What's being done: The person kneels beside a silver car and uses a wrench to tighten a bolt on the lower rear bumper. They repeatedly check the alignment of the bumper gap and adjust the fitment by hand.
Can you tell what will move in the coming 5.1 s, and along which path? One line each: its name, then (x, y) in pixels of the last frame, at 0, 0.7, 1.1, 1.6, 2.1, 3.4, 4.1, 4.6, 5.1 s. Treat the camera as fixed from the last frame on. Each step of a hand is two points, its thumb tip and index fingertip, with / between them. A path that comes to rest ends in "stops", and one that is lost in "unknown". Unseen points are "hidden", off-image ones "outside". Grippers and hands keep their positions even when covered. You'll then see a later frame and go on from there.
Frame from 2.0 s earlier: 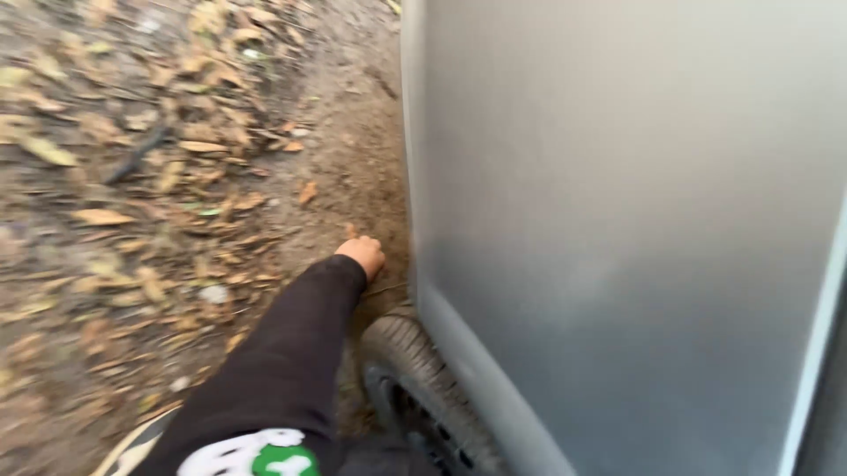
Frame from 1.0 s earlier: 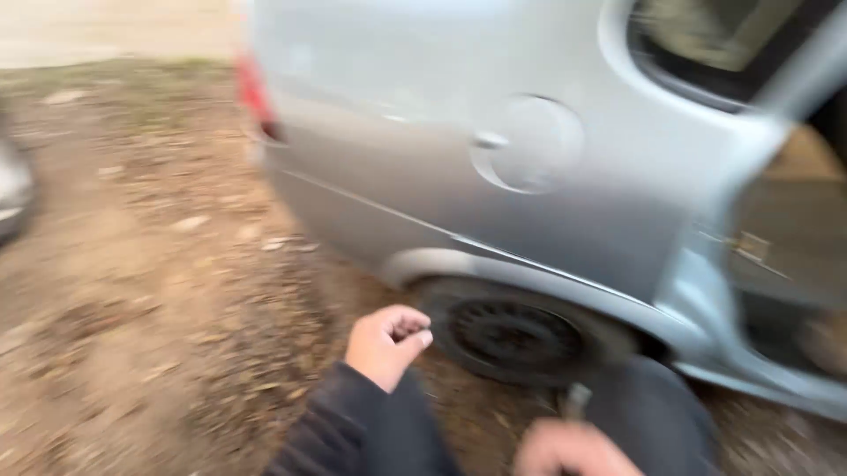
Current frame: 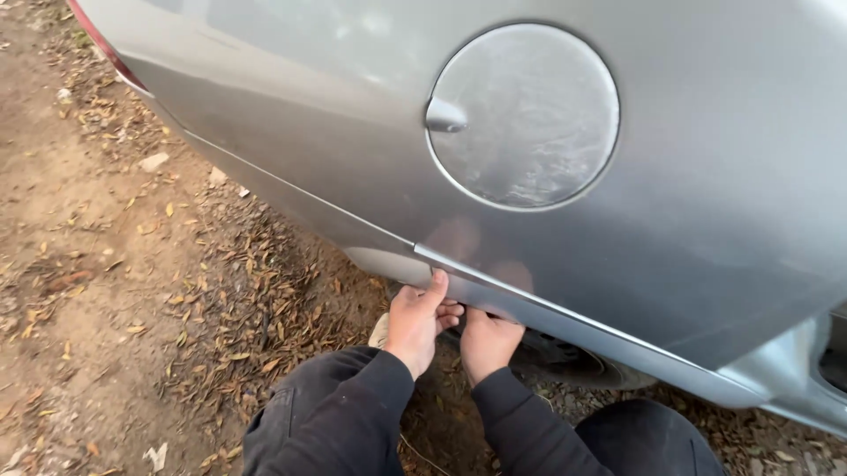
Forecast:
right hand: (473, 294)/(474, 291) (470, 302)/(475, 295) (476, 306)/(476, 302) (461, 297)/(474, 273) (457, 289)/(459, 283) (457, 311)/(457, 290) (459, 310)/(477, 284) (459, 312)/(475, 288) (454, 325)/(462, 295)

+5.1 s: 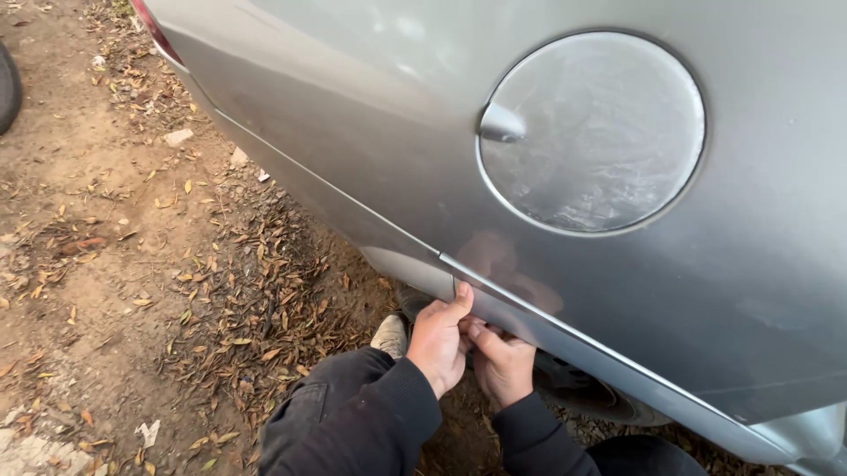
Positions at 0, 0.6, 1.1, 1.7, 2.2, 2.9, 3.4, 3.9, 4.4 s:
left hand: (460, 284)/(477, 297) (456, 273)/(461, 311) (457, 270)/(462, 307) (458, 273)/(459, 314) (457, 272)/(460, 313) (465, 276)/(466, 318) stops
right hand: (476, 327)/(487, 297) (487, 317)/(488, 281) (490, 310)/(497, 277) (500, 309)/(498, 276) (497, 305)/(491, 271) (503, 313)/(494, 282) (511, 311)/(495, 280) (515, 314)/(489, 283) (522, 316)/(495, 282)

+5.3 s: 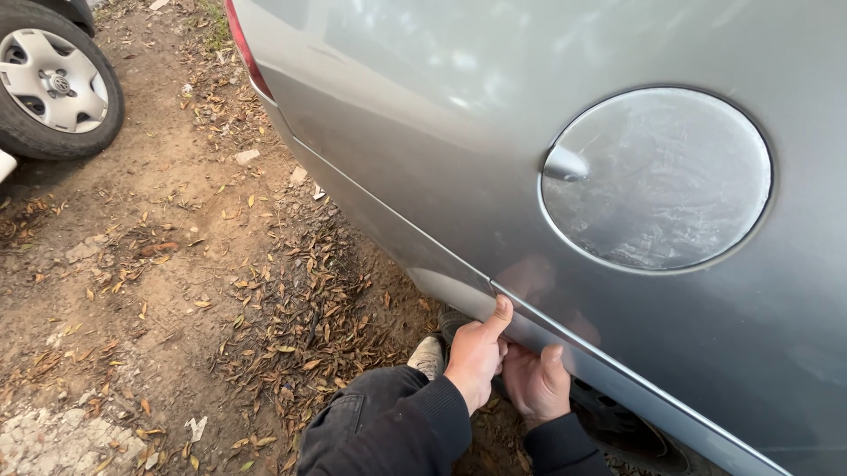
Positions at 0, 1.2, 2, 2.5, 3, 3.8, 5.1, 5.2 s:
silver wrench: hidden hidden outside hidden hidden (513, 398) hidden hidden
left hand: (501, 299)/(497, 339) (507, 294)/(505, 334) (450, 261)/(479, 277) (474, 372)/(445, 351) (420, 466)/(407, 373) (499, 367)/(498, 360) (492, 307)/(494, 282) (492, 307)/(494, 282)
right hand: (559, 347)/(527, 309) (544, 354)/(525, 328) outside unknown

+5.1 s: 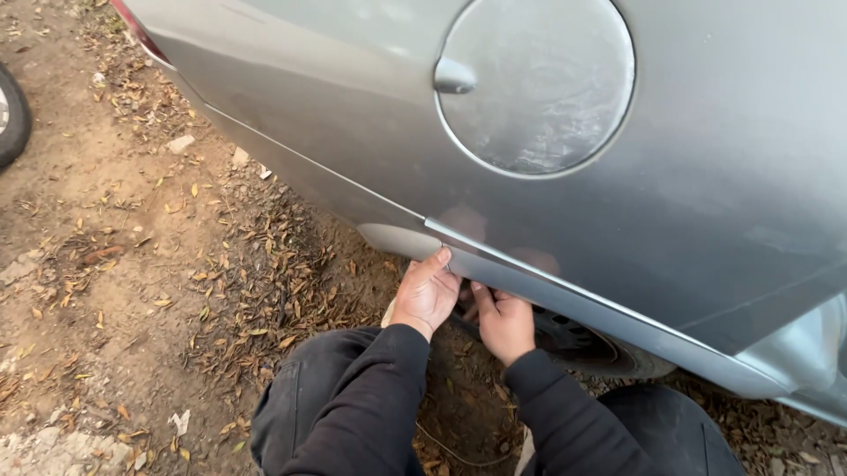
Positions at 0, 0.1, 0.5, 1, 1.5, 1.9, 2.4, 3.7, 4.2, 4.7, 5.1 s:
left hand: (444, 255)/(445, 232) (444, 255)/(445, 232) (445, 255)/(448, 234) (443, 254)/(451, 244) (443, 254)/(446, 235) (437, 276)/(438, 267) (437, 283)/(441, 284) (447, 289)/(443, 279) (444, 281)/(441, 272) (447, 294)/(445, 273) (443, 281)/(438, 268)
right hand: (474, 284)/(467, 282) (475, 286)/(469, 286) (467, 288)/(459, 282) (484, 282)/(466, 291) (475, 286)/(470, 288) (480, 284)/(472, 279) (479, 285)/(476, 274) (470, 294)/(477, 255) stops

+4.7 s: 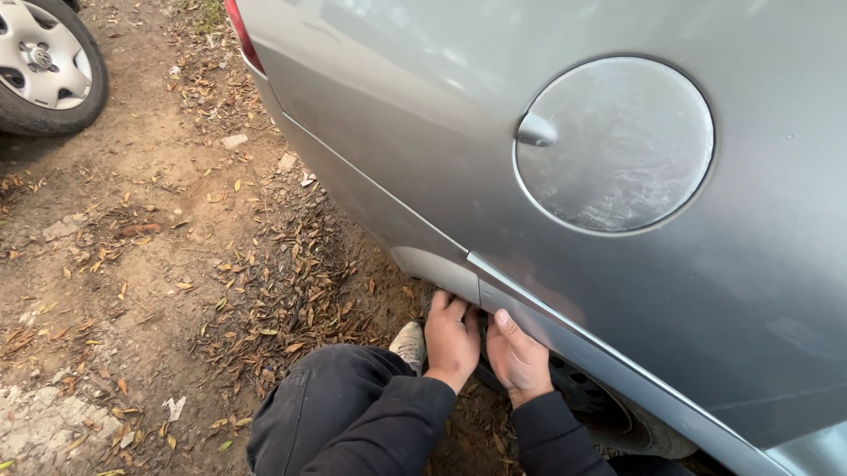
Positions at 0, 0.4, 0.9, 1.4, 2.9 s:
left hand: (471, 309)/(472, 289) (468, 296)/(465, 284) (480, 308)/(479, 296) (483, 311)/(482, 301) (478, 276)/(483, 259)
right hand: (500, 314)/(508, 283) (508, 313)/(512, 280) (501, 315)/(509, 283) (493, 318)/(502, 296) (542, 338)/(532, 340)

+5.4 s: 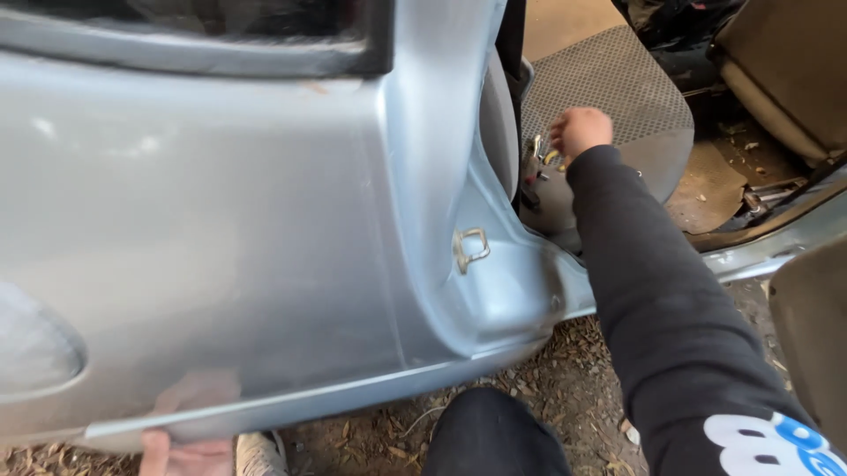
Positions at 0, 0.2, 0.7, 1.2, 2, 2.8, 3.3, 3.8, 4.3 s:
black-handled screwdriver: hidden hidden hidden hidden (668, 152) outside (232, 475) hidden hidden
left hand: (129, 446)/(159, 414) (169, 423)/(187, 397) outside/(268, 464) outside outside outside outside/(247, 468) (229, 427)/(231, 428) (160, 475)/(189, 426)
right hand: (559, 108)/(556, 120) (599, 137)/(608, 164) outside outside (583, 237)/(586, 227) outside (253, 454)/(235, 412) (250, 459)/(228, 425) outside/(212, 434)

